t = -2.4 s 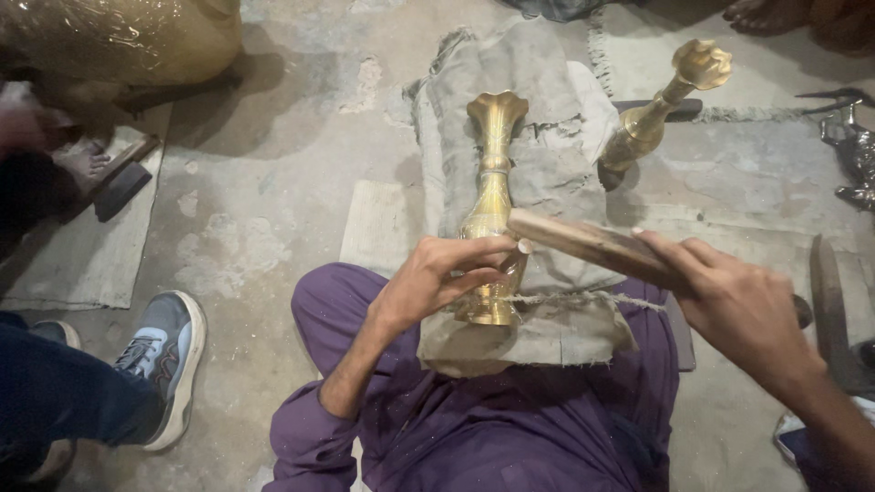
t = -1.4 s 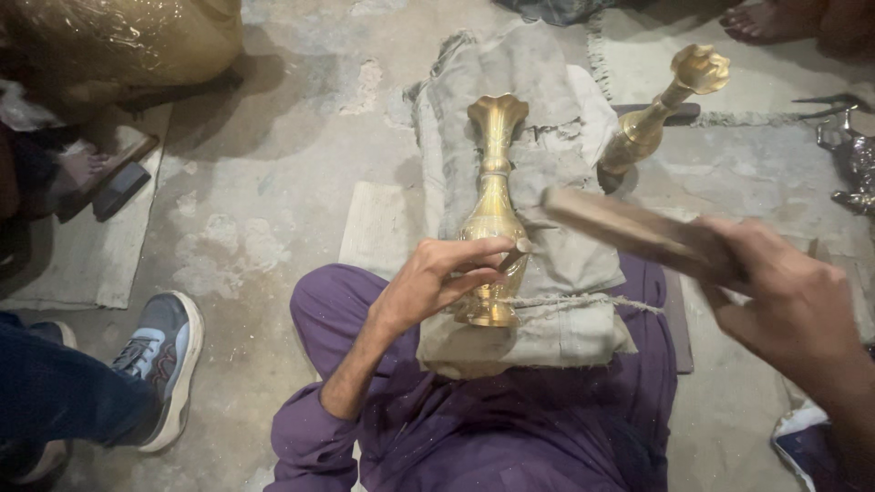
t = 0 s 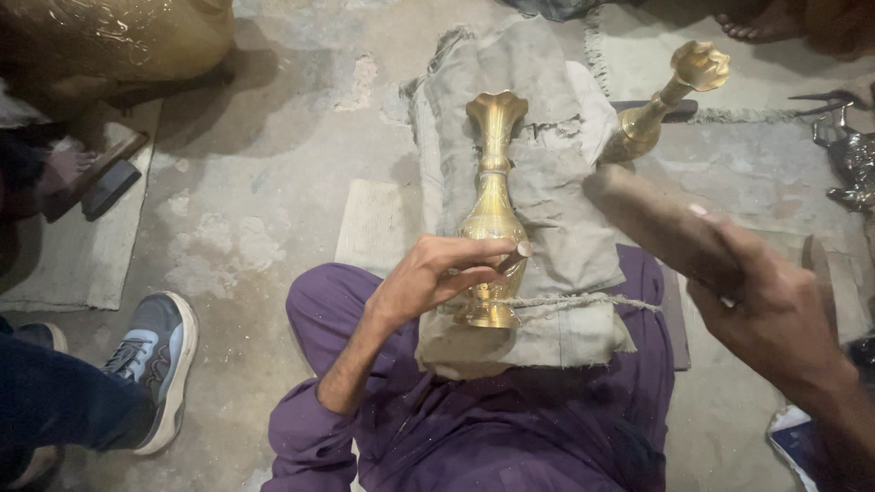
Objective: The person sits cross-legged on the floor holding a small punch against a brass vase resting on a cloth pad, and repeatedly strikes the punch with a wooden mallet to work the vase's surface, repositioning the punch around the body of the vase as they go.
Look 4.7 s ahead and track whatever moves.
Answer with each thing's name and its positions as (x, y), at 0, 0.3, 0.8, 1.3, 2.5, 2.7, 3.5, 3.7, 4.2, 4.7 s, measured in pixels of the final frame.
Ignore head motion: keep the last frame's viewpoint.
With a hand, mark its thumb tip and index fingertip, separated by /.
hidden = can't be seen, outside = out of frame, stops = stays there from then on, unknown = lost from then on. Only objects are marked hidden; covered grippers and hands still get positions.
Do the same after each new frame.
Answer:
wooden mallet stick: (690, 243) (663, 260) (667, 260) (669, 257) (659, 257) (722, 240) (703, 242) (716, 238) (696, 241) (670, 248)
right hand: (686, 275)/(684, 218) (688, 273)/(672, 225) (692, 273)/(675, 225) (699, 273)/(686, 226) (698, 274)/(675, 226) (695, 273)/(684, 231) (707, 270)/(682, 230) (693, 274)/(688, 214) (700, 264)/(698, 210) (716, 259)/(681, 215)

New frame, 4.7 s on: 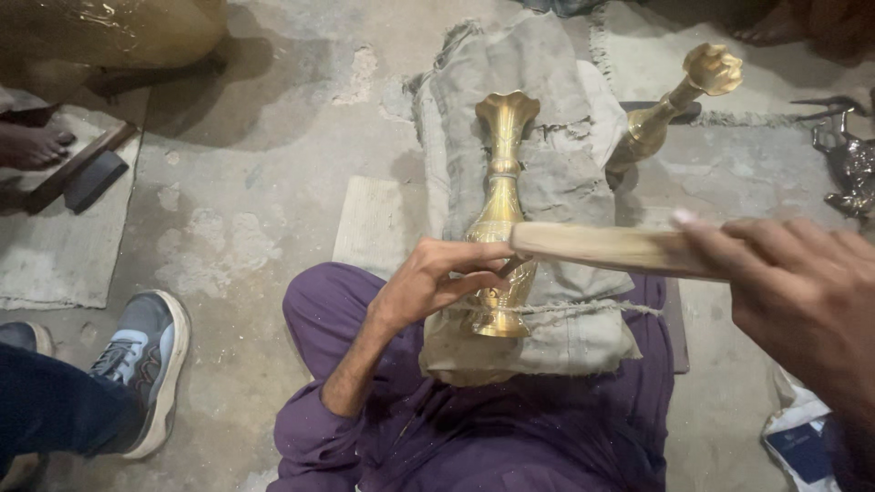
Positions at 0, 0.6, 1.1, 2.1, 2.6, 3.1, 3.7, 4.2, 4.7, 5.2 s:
wooden mallet stick: (677, 254) (710, 241) (683, 248) (667, 262) (670, 281) (744, 298) (640, 242) (658, 212) (675, 208) (673, 240)
small metal punch: (510, 267) (509, 265) (506, 265) (505, 269) (503, 271) (485, 251) (503, 245) stops
left hand: (495, 284)/(512, 243) (494, 284)/(512, 247) (492, 283)/(509, 246) (495, 285)/(510, 252) (493, 289)/(511, 259) (490, 276)/(483, 230) (501, 272)/(501, 226) stops
right hand: (722, 266)/(689, 221) (711, 266)/(725, 205) (718, 263)/(692, 206) (719, 286)/(684, 230) (690, 290)/(673, 237) (629, 341)/(655, 292) (644, 290)/(653, 221) (671, 269)/(671, 196) (682, 258)/(677, 195) (690, 255)/(672, 209)

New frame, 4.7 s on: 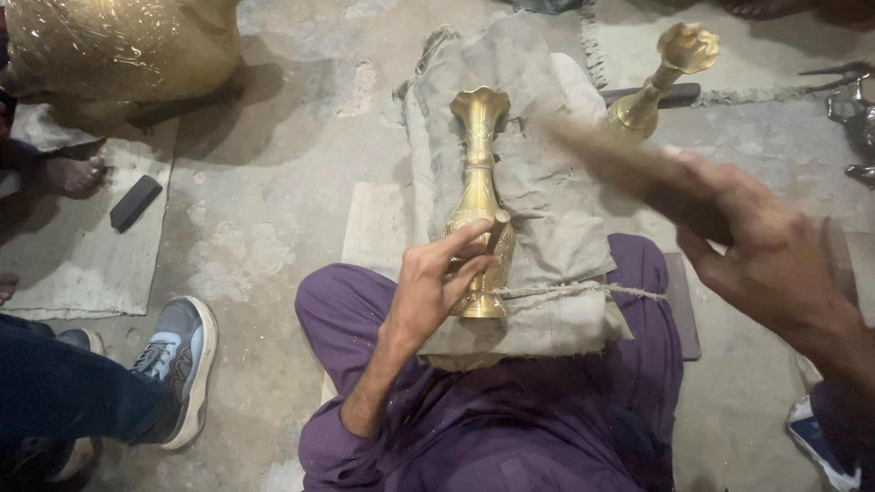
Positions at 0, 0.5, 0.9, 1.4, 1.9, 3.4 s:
wooden mallet stick: (663, 187) (665, 220) (671, 193) (672, 214) (674, 219) (685, 210)
small metal punch: (495, 234) (495, 236) (495, 235) (499, 236) (498, 238) (511, 242)
left hand: (488, 261)/(489, 218) (490, 263)/(491, 220) (492, 266)/(490, 222) (492, 265)/(492, 221) (492, 264)/(493, 220) (502, 272)/(509, 226)
right hand: (675, 237)/(663, 174) (685, 234)/(660, 188) (681, 236)/(666, 182) (691, 235)/(671, 180) (693, 232)/(669, 190) (694, 249)/(677, 191)

